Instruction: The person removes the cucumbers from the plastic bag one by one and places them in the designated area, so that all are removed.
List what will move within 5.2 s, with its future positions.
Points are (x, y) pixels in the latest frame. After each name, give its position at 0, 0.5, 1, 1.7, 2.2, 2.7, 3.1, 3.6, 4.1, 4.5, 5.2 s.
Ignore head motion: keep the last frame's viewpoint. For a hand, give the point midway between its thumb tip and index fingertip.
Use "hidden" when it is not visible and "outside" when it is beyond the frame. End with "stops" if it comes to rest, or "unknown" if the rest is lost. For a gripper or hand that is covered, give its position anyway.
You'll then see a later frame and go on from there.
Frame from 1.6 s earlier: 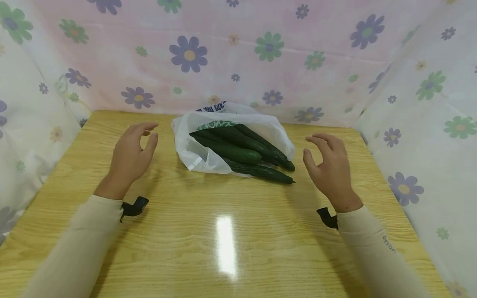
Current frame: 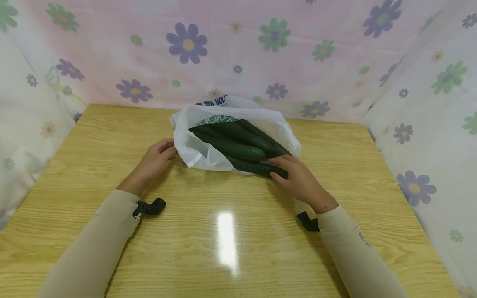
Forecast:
green cucumber: (232, 147) (232, 147) (232, 147) (224, 145) (224, 142) (231, 141) (240, 145) (245, 152) (253, 151) (264, 148) (261, 151)
right hand: (274, 169) (272, 171) (256, 156) (237, 149) (235, 144) (255, 147) (271, 154) (272, 161) (281, 159) (294, 153) (298, 156)

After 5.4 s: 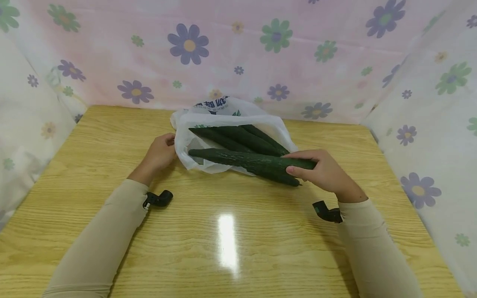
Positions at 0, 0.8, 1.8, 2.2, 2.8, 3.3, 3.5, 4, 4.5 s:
green cucumber: (252, 161) (235, 188) stops
curved bumpy green cucumber: (267, 174) (267, 174) (267, 174) (267, 174) (267, 174) (267, 174) (267, 174) (267, 174) (239, 164)
right hand: (291, 164) (263, 187) (258, 194) (257, 192) (257, 190) (261, 180) (264, 174) (263, 168) (261, 165)

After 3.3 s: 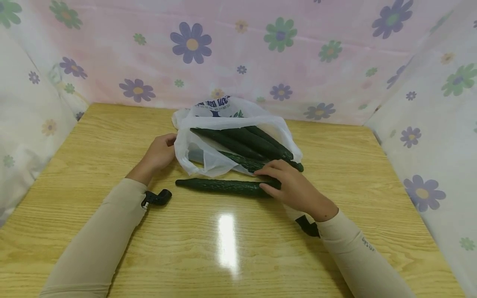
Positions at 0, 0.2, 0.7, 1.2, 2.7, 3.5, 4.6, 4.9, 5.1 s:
curved bumpy green cucumber: (249, 164) (249, 164) (249, 164) (250, 165) (251, 165) (249, 163) (250, 154) (251, 151) (255, 148)
right hand: (263, 181) (267, 175) (266, 169) (263, 165) (264, 169) (265, 165) (272, 161) (275, 158) (278, 156)

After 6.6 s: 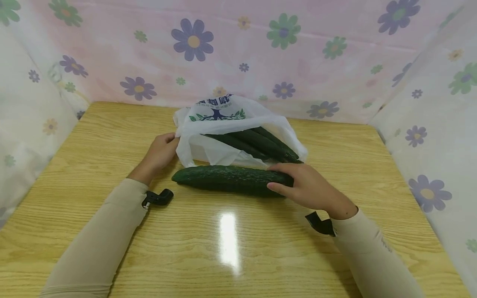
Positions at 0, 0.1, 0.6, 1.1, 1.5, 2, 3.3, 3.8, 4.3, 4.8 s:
curved bumpy green cucumber: (238, 178) (239, 180) (237, 189) (237, 193) (237, 194) (237, 195) (238, 201) stops
right hand: (272, 178) (271, 180) (268, 190) (265, 195) (264, 196) (263, 198) (263, 210) (264, 211) (264, 210) (265, 205)

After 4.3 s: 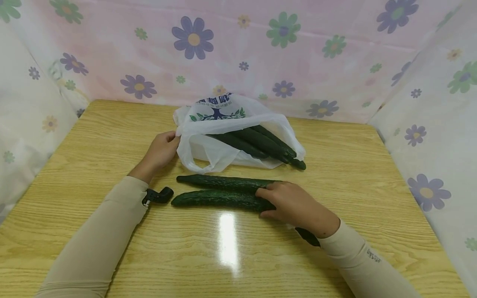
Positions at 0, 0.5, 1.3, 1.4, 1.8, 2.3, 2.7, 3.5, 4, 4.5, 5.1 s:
right hand: (263, 209) (264, 203) (263, 202) (263, 199) (264, 184) (263, 169) (261, 158) (257, 145) (257, 143) (258, 140) (259, 135)

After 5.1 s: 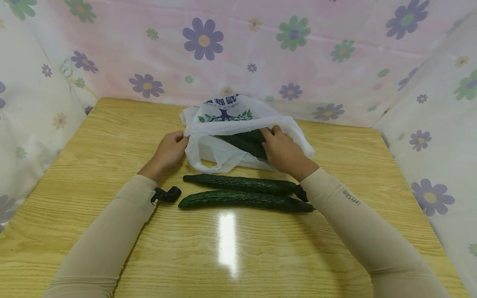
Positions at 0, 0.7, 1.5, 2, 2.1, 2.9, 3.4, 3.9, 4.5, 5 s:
long dark green cucumber: (253, 137) (255, 138) (259, 140) (262, 141) (263, 142) (270, 148) (273, 154) (275, 157) (271, 163) (264, 170)
right hand: (266, 137) (269, 138) (279, 144) (288, 150) (290, 152) (306, 163) (310, 168) (313, 170) (313, 174) (308, 180)

